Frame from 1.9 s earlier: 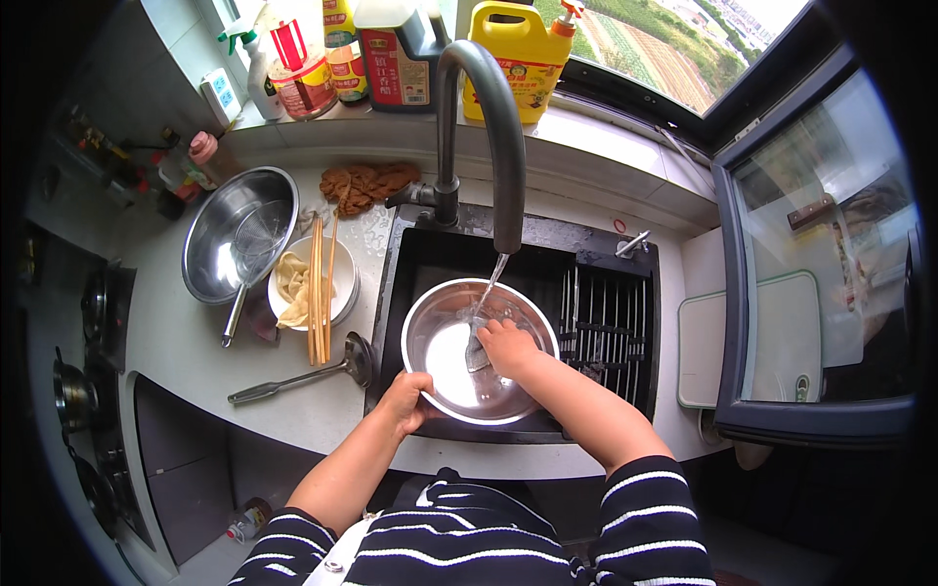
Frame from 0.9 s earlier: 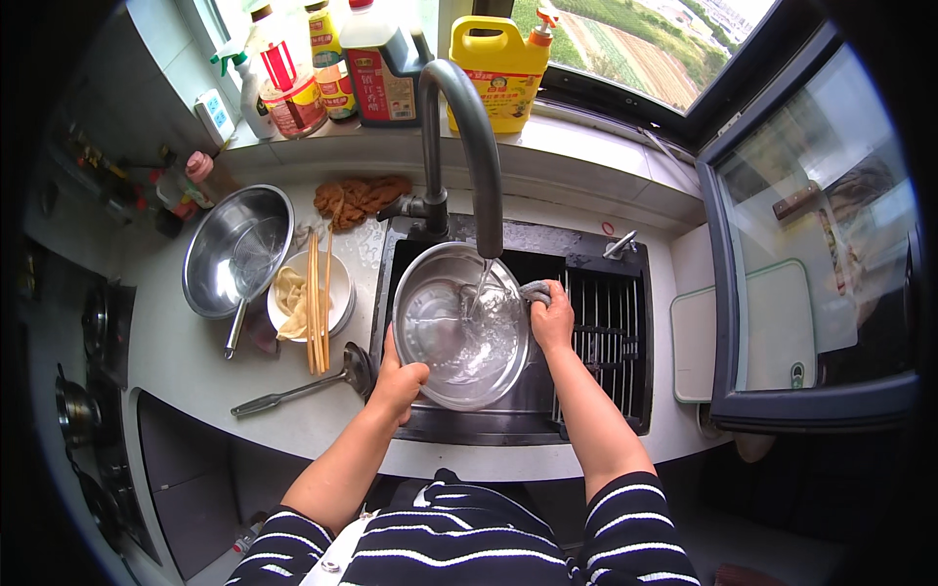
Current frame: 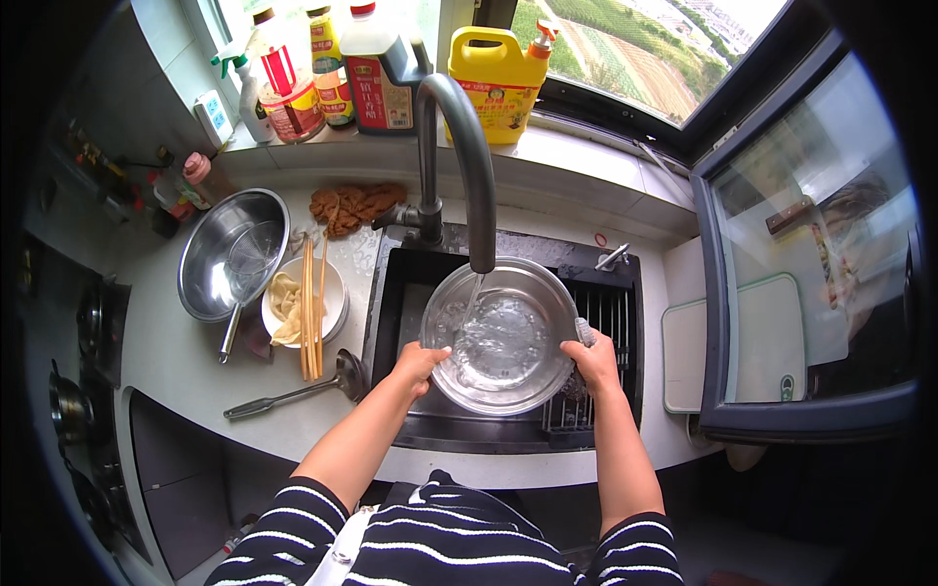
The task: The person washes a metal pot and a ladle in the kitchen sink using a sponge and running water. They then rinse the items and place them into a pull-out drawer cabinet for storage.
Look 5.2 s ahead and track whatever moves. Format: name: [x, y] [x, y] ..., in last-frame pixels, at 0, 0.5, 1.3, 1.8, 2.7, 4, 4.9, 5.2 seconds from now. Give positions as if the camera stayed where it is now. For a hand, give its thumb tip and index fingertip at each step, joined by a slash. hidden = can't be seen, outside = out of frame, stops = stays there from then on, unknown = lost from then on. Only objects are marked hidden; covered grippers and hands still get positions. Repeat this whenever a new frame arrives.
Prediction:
small shiny steel bowl: [500, 337] [492, 349] [474, 349] [486, 367] [180, 220] [224, 237] stops
grey scouring sponge: [583, 333] [569, 345] [555, 348] [540, 345] [501, 338] [399, 243] [464, 332] [471, 366]
steel ladle with green and grey handle: [306, 391] [306, 391] [306, 391] [306, 391] [306, 391] [362, 408] [439, 378] [442, 384]
left hand: [449, 348]/[448, 346] [395, 215]/[369, 212] [409, 360]/[411, 335] [408, 368]/[405, 343] [186, 282]/[194, 276] [340, 439]/[330, 435] [433, 421]/[428, 401] [433, 429]/[430, 406]
right hand: [566, 343]/[566, 342] [558, 361]/[557, 360] [533, 352]/[535, 348] [552, 352]/[555, 340] [470, 333]/[489, 312] [381, 253]/[388, 257] [470, 336]/[477, 309] [459, 352]/[457, 353]

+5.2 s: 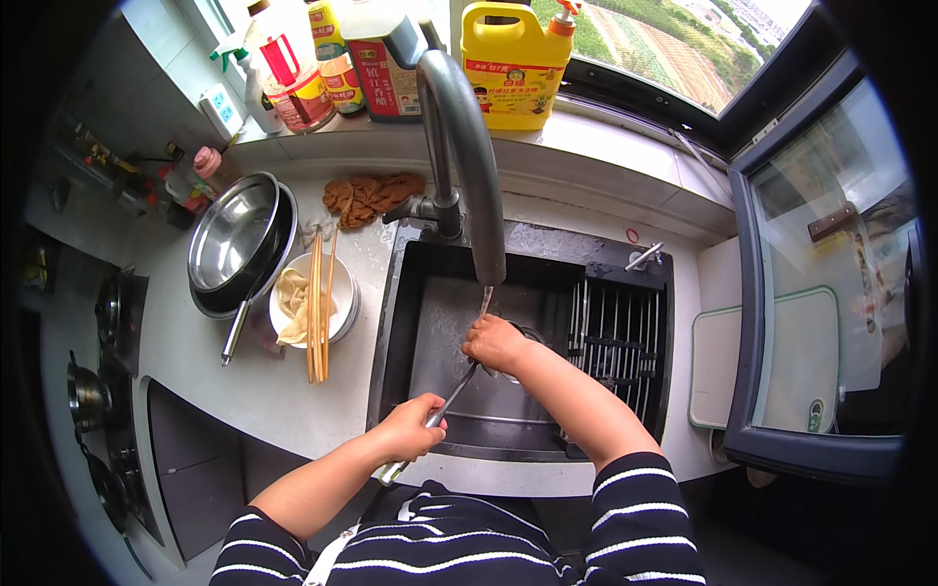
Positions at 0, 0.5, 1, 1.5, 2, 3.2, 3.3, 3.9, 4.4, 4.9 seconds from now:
grey scouring sponge: [490, 366] [489, 328] [500, 301] [470, 322] [510, 307] [506, 301] [504, 306] [514, 317] [476, 316] [486, 307]
steel ladle with green and grey handle: [453, 393] [461, 385] [468, 386] [461, 376] [479, 362] [494, 318] [488, 331] [472, 362] [465, 384] [456, 387]
left hand: [444, 436]/[443, 410] [462, 427]/[458, 406] [461, 440]/[463, 417] [450, 424]/[447, 389] [481, 410]/[477, 407] [499, 305]/[505, 316] [490, 336]/[494, 347] [458, 396]/[460, 403] [438, 421]/[433, 421] [434, 419]/[427, 408]
right hand: [478, 352]/[476, 352] [483, 332]/[478, 338] [499, 308]/[514, 313] [467, 326]/[464, 340] [504, 315]/[490, 328] [502, 297]/[493, 303] [495, 305]/[487, 309] [514, 332]/[528, 337] [472, 320]/[474, 320] [485, 325]/[498, 288]

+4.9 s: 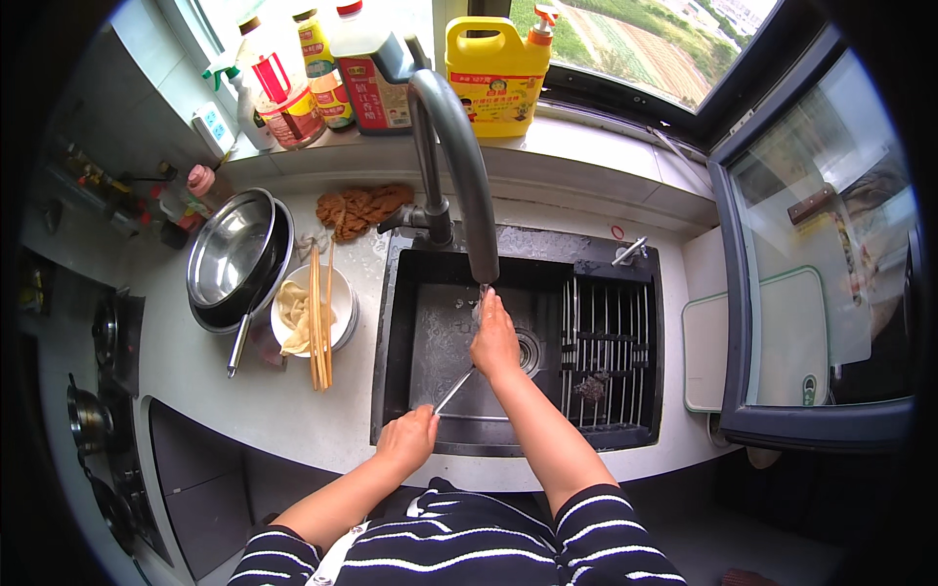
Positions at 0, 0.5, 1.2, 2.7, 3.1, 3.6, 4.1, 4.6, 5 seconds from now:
grey scouring sponge: [479, 309] [508, 319] [473, 321] [599, 364] stops
steel ladle with green and grey handle: [456, 388] [462, 391] [455, 380] [468, 351] [462, 355] [429, 369] [238, 468] [57, 362] [37, 296]
left hand: [436, 420]/[428, 411] [455, 432]/[455, 423] [456, 422]/[453, 412] [434, 260]/[401, 233] [450, 379]/[439, 347] [425, 418]/[425, 390] [306, 466]/[298, 423] [93, 363]/[95, 353] [55, 290]/[59, 284]
right hand: [480, 327]/[490, 291] [510, 329]/[503, 317] [475, 326]/[482, 311] [455, 343]/[476, 345] [449, 330]/[464, 335] [419, 338]/[442, 351] [214, 408]/[255, 416] [65, 375]/[62, 329] [76, 333]/[64, 292]

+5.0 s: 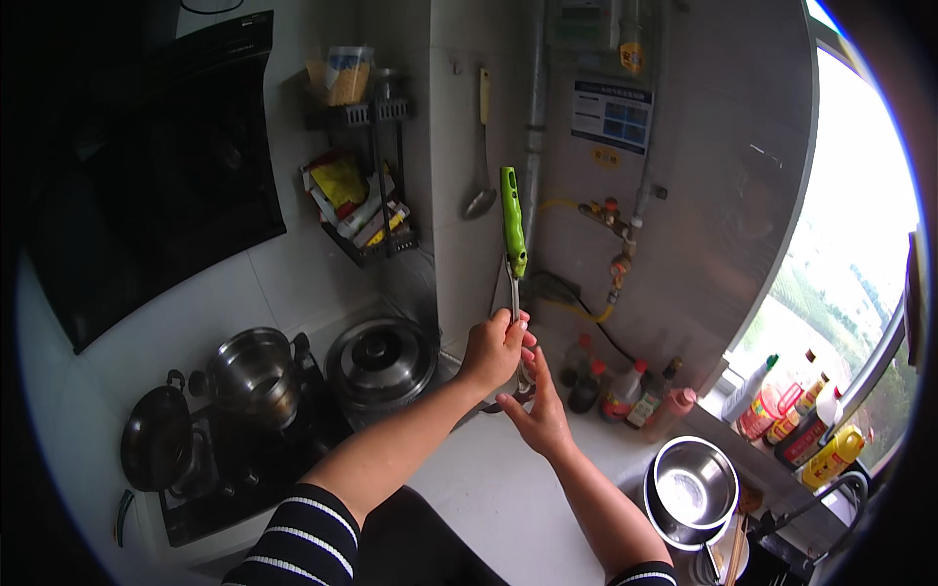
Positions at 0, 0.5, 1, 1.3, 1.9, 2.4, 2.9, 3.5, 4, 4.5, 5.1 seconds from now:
small shiny steel bowl: [695, 482] [695, 482] [695, 482] [695, 482] [695, 482] [693, 484] [653, 506] outside outside outside outside
steel ladle with green and grey handle: [516, 293] [464, 144] [462, 144] [456, 145] [468, 169] stops
large steel basin: [686, 520] [686, 520] [686, 520] [686, 520] [686, 520] [680, 503] [638, 523] outside outside outside outside
steel mesh skimmer: [714, 564] [714, 564] [714, 564] [714, 564] [714, 564] [712, 560] outside hidden outside outside outside
grey pull-out drawer: hidden hidden hidden hidden hidden hidden hidden hidden hidden outside [495, 568]
left hand: [524, 321]/[526, 321] [475, 155]/[478, 160] [472, 158]/[475, 163] [467, 158]/[467, 165] [492, 218]/[476, 184] [648, 504]/[637, 507] [592, 540]/[595, 547] outside outside outside [478, 545]/[489, 547]
right hand: [500, 400]/[539, 345] [454, 219]/[479, 210] [448, 217]/[470, 210] [443, 215]/[465, 209] [535, 431]/[542, 429] [670, 533]/[662, 531] [624, 572]/[617, 565] outside outside outside outside

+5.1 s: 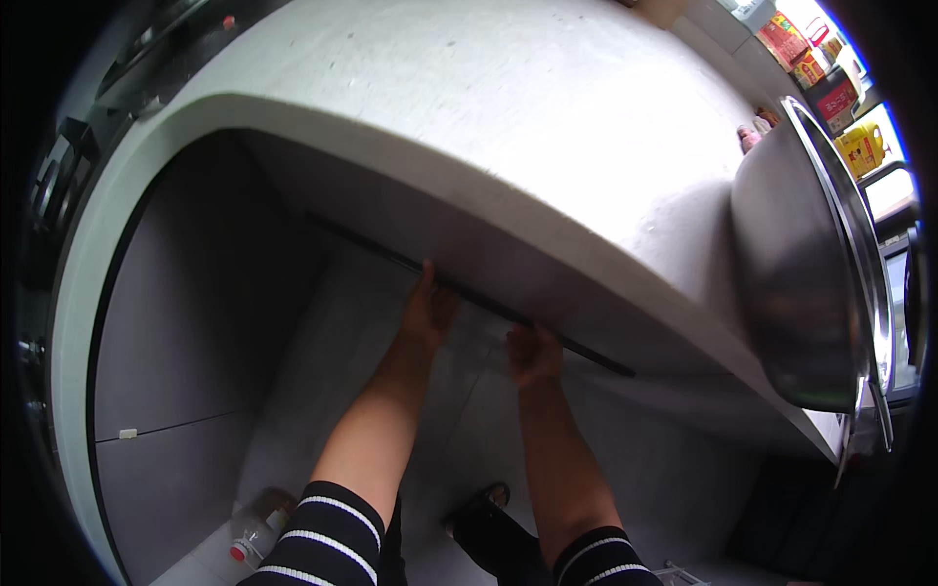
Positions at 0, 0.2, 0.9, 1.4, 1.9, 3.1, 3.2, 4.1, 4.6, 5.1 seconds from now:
small shiny steel bowl: [847, 242] [847, 242] [847, 242] [847, 242] [847, 242] [834, 246] [821, 256] [817, 256] [860, 217] [877, 145]
grey pull-out drawer: [472, 297] [455, 334] [397, 445] [407, 448] stops
large steel basin: hidden hidden [497, 416] [495, 408] [493, 422] [415, 338] [417, 208] [521, 86] [577, 27] [577, 27]
medium dull steel bowl: hidden hidden [507, 381] [502, 379] [508, 396] [338, 31] outside outside outside [528, 8]
white bowl-shaped dish: hidden hidden hidden hidden hidden [621, 327] [631, 224] [637, 116] [720, 79] [612, 142]
left hand: [424, 263]/[444, 265] [414, 285]/[428, 291] [371, 435]/[351, 432] [452, 418]/[448, 411] [433, 432]/[429, 422] [158, 499]/[156, 482] [166, 407]/[182, 389] [363, 127]/[305, 142] outside/[424, 72] [498, 123]/[502, 146]
right hand: [542, 320]/[536, 327] [544, 346]/[519, 346] [474, 471]/[453, 481] [464, 479]/[447, 486] [462, 478]/[448, 490] [851, 324]/[863, 288] [844, 323]/[859, 291] [840, 326]/[843, 333] [882, 299]/[872, 315] [893, 264]/[879, 267]

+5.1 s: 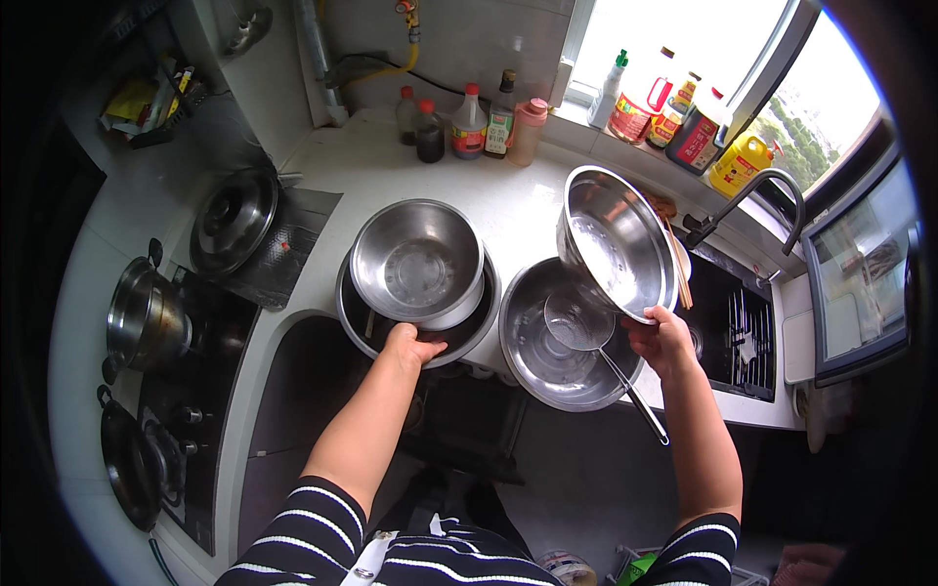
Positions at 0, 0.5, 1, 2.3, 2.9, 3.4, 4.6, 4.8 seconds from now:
small shiny steel bowl: [617, 245] [611, 250] [575, 202] [564, 206] stops
medium dull steel bowl: [416, 259] [418, 256] [414, 236] [350, 227] [319, 238] [320, 237] [299, 245] [285, 254]
white bowl-shaped dish: [457, 308] [457, 304] [446, 298] [385, 290] [357, 301] [361, 299] [342, 306] [331, 312]
small white spoon: hidden hidden hidden [416, 307] [407, 289] [428, 205] [365, 287] [355, 294]
left hand: [415, 314]/[423, 312] [419, 290]/[423, 291] [404, 273]/[407, 273] [338, 271]/[346, 271] [307, 282]/[317, 284] [323, 300]/[325, 286] [301, 316]/[301, 299] [293, 329]/[290, 307]
right hand: [649, 311]/[638, 315] [643, 317]/[638, 323] [611, 264]/[602, 268] [514, 227]/[519, 218] [418, 303]/[422, 306] [488, 241]/[490, 240] [604, 408]/[592, 420] [604, 392]/[598, 397]

